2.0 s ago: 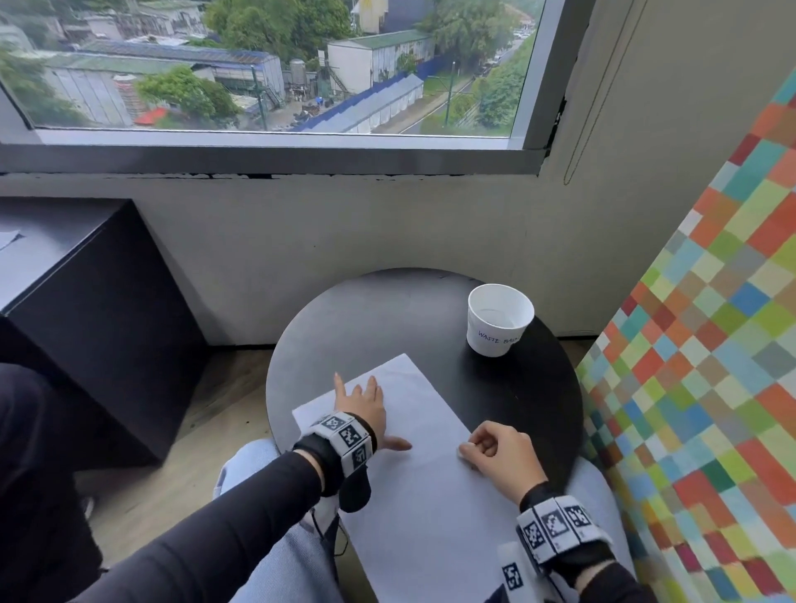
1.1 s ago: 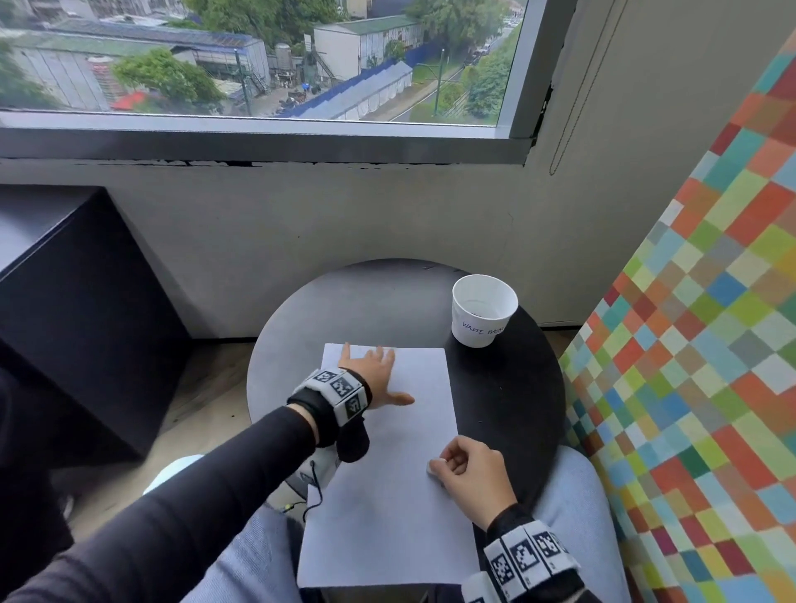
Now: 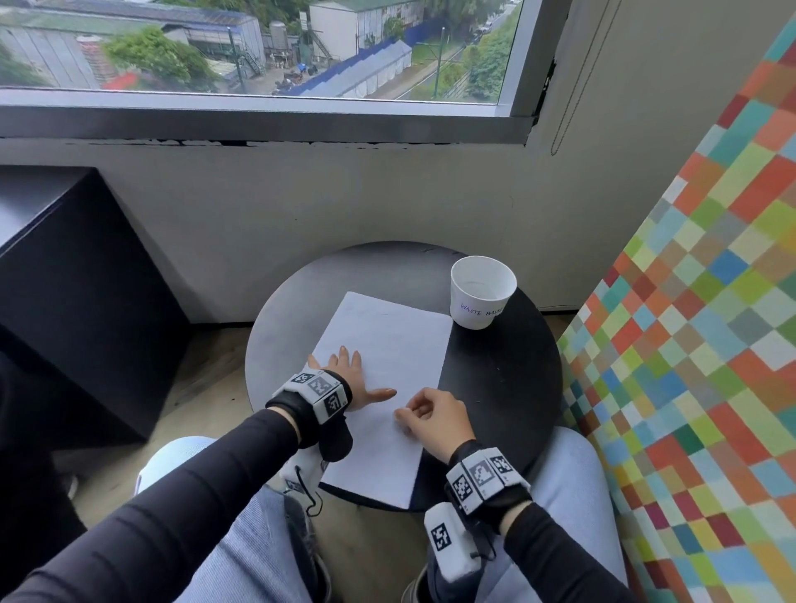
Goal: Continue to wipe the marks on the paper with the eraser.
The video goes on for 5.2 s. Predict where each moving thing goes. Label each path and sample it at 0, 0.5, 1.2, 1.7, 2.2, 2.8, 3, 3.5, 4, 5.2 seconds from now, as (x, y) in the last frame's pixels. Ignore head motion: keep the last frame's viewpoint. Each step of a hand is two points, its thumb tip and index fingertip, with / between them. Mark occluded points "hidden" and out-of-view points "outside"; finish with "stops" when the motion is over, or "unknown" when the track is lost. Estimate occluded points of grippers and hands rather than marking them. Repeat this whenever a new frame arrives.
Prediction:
white sheet of paper: (378, 392) (351, 400) (361, 405) (363, 403) (361, 415) (366, 417) (367, 418) (370, 417) (365, 418) (371, 421)
small white eraser: (398, 415) (399, 437) (439, 417) (439, 445) (457, 427) (468, 424) (467, 422) (446, 434) (464, 423) (459, 419)
left hand: (391, 390)/(353, 350) (382, 431)/(379, 362) (420, 452)/(433, 392) (420, 456)/(444, 392) (438, 454)/(445, 386) (432, 459)/(465, 396) (433, 458)/(466, 395) (433, 457)/(463, 393) (434, 458)/(459, 392) (434, 457)/(451, 388)
right hand: (399, 414)/(406, 418) (397, 433)/(406, 435) (443, 415)/(450, 416) (445, 439)/(449, 441) (459, 427)/(462, 428) (463, 430)/(466, 431) (466, 422)/(470, 424) (448, 433)/(453, 436) (461, 421)/(468, 425) (456, 418)/(462, 424)

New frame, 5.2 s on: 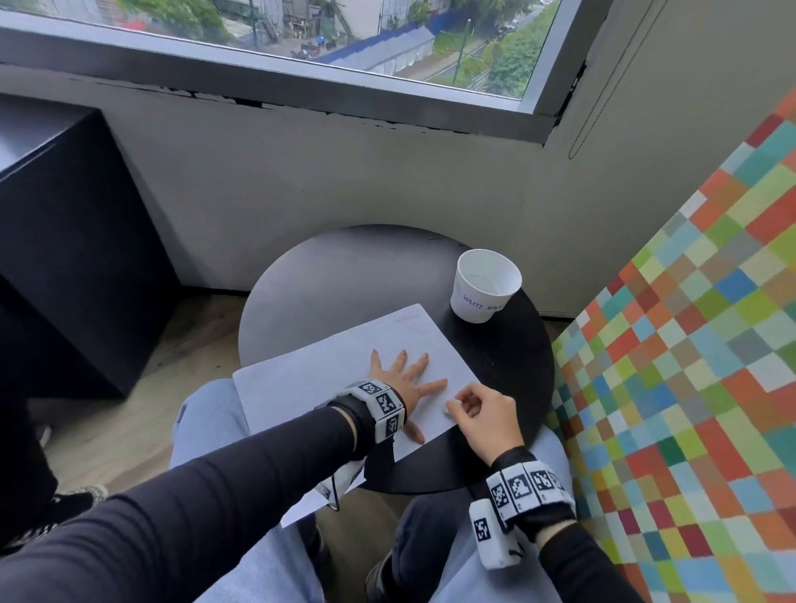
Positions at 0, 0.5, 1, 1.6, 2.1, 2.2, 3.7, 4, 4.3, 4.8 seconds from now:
small white eraser: (449, 408) (450, 415) (439, 421) (441, 404) (428, 411) (445, 391) (421, 397) (420, 396) (435, 396) (440, 407)
left hand: (420, 442)/(444, 377) (419, 443)/(444, 376) (420, 442)/(442, 373) (420, 442)/(436, 368) (422, 442)/(423, 359) (422, 441)/(418, 355) (420, 440)/(410, 346) (421, 439)/(410, 346) (419, 442)/(424, 355) (417, 443)/(432, 360)
right hand: (446, 406)/(452, 412) (448, 412)/(454, 415) (448, 407)/(455, 410) (443, 399)/(450, 403) (430, 403)/(436, 404) (440, 393)/(445, 394) (425, 388)/(430, 388) (425, 386)/(430, 385) (434, 393)/(439, 391) (440, 399)/(444, 397)

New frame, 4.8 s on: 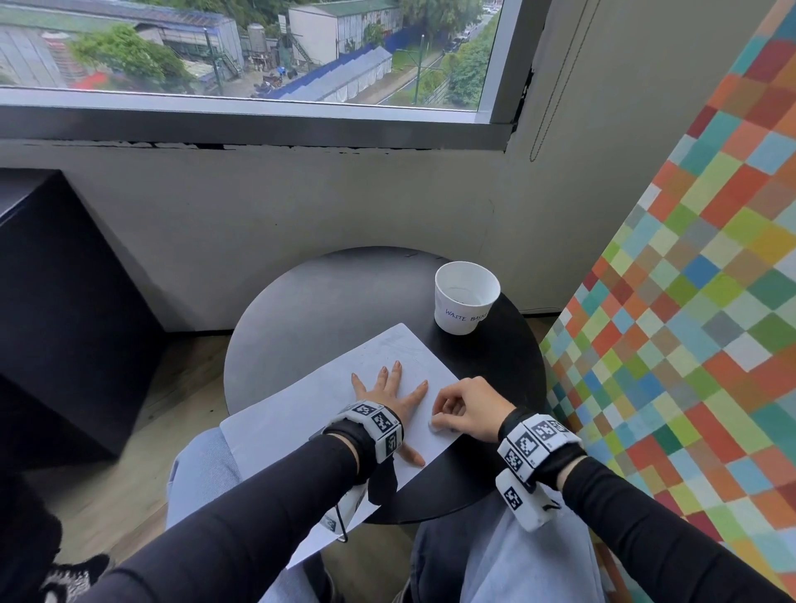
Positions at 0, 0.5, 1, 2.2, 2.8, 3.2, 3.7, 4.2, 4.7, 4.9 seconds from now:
white sheet of paper: (352, 433) (352, 432) (351, 431) (353, 432) (352, 433) (350, 433) (349, 429) (352, 416) stops
small white eraser: (435, 426) (434, 420) (441, 409) (437, 402) (445, 428) (460, 416) (479, 402) (469, 423) (455, 435) (460, 417)
left hand: (417, 467)/(423, 379) (417, 467)/(423, 378) (418, 466)/(424, 378) (418, 465)/(417, 374) (417, 468)/(434, 384) (417, 467)/(438, 384) (404, 475)/(439, 395) (443, 455)/(456, 396) stops
right hand: (434, 419)/(438, 416) (432, 420)/(435, 416) (435, 413)/(440, 409) (433, 408)/(437, 402) (443, 425)/(447, 420) (456, 416)/(460, 414) (477, 401)/(484, 402) (468, 423)/(475, 424) (454, 434)/(457, 431) (458, 418)/(462, 419)

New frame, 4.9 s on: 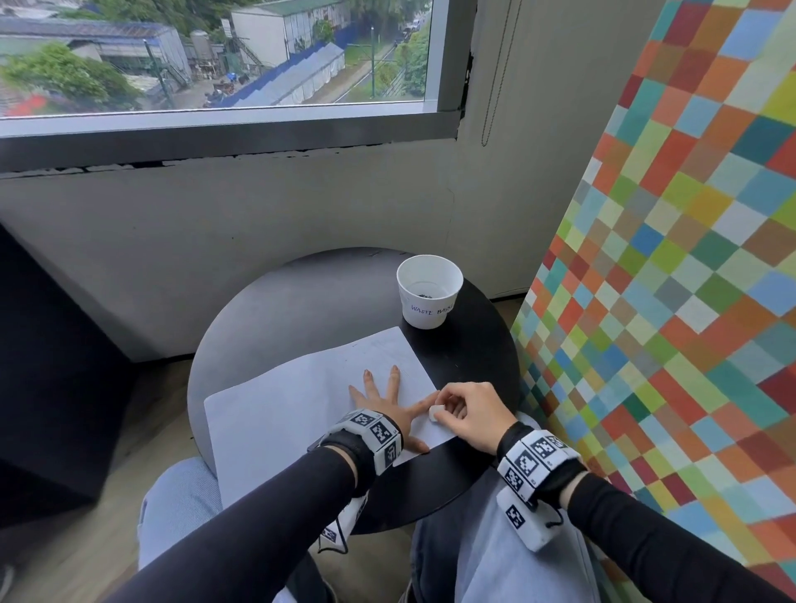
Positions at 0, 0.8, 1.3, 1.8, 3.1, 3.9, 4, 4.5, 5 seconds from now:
small white eraser: (435, 413) (434, 422) (435, 416) (443, 407) (442, 428) (446, 427) (447, 423) (432, 435) (432, 437)
left hand: (428, 448)/(434, 389) (429, 451)/(435, 390) (428, 451)/(433, 390) (429, 452)/(433, 390) (430, 451)/(434, 390) (429, 452)/(434, 390) (428, 451)/(433, 389) (403, 461)/(433, 393) (403, 463)/(432, 393)
right hand: (433, 414)/(437, 415) (432, 422)/(436, 421) (433, 422)/(437, 420) (444, 409)/(447, 407) (444, 422)/(444, 421) (448, 421)/(448, 420) (447, 422)/(449, 421) (431, 431)/(432, 429) (434, 430)/(434, 430)

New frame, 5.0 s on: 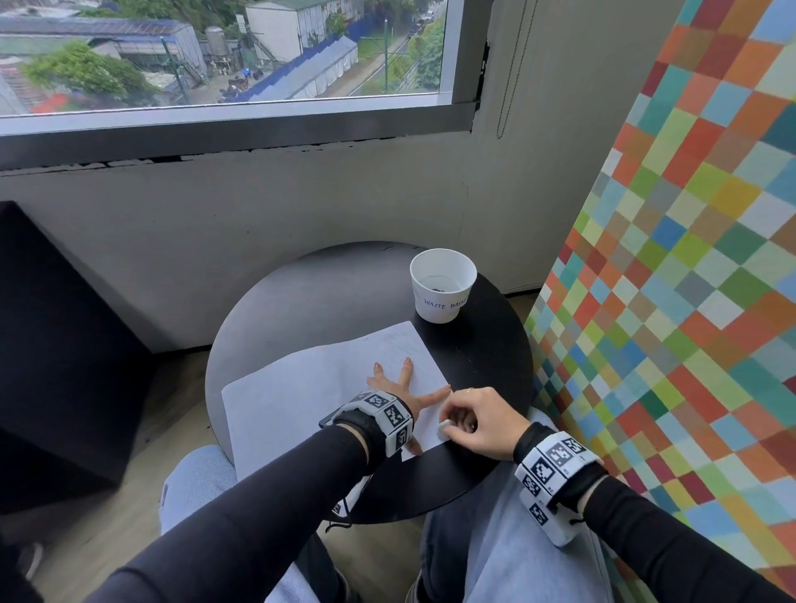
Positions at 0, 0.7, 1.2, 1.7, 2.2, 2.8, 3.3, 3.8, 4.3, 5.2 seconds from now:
white sheet of paper: (342, 419) (341, 418) (342, 417) (341, 418) (343, 417) (336, 396) (345, 391) stops
small white eraser: (444, 430) (444, 404) (436, 417) (431, 423) (442, 397) (448, 410) (425, 448) (419, 435) (416, 439) (419, 415)
left hand: (415, 456)/(444, 387) (413, 455)/(425, 370) (414, 453)/(425, 368) (414, 455)/(425, 369) (413, 455)/(425, 370) (382, 459)/(429, 384) (383, 453)/(395, 379) (416, 471)/(417, 390) (413, 479)/(418, 393) (411, 483)/(414, 389)
right hand: (446, 423)/(446, 423) (440, 409)/(443, 405) (433, 415)/(435, 411) (430, 423)/(431, 418) (439, 395)/(444, 394) (446, 410)/(451, 410) (424, 449)/(428, 445) (420, 437)/(421, 433) (418, 444)/(419, 438) (418, 422)/(418, 417)

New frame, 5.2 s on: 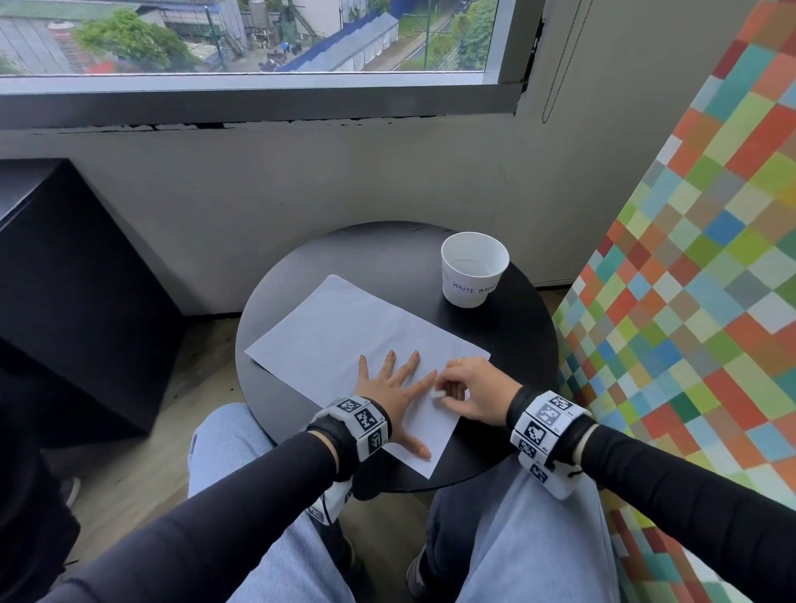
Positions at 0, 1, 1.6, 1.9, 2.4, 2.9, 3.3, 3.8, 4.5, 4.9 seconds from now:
small white eraser: (439, 394) (427, 434) (425, 426) (418, 425) (414, 425) (445, 393) (454, 398) (452, 409) (453, 402) (464, 377)
left hand: (426, 458)/(435, 369) (429, 457)/(417, 361) (428, 461)/(417, 362) (428, 460)/(418, 361) (429, 460)/(418, 361) (427, 461)/(436, 375) (437, 455)/(446, 377) (435, 457)/(447, 372) stops
right hand: (438, 401)/(438, 396) (427, 427)/(424, 421) (425, 422)/(425, 417) (422, 416)/(422, 410) (419, 421)/(420, 416) (441, 399)/(447, 396) (448, 410)/(454, 403) (448, 407)/(451, 402) (450, 411)/(449, 403) (462, 378)/(472, 380)

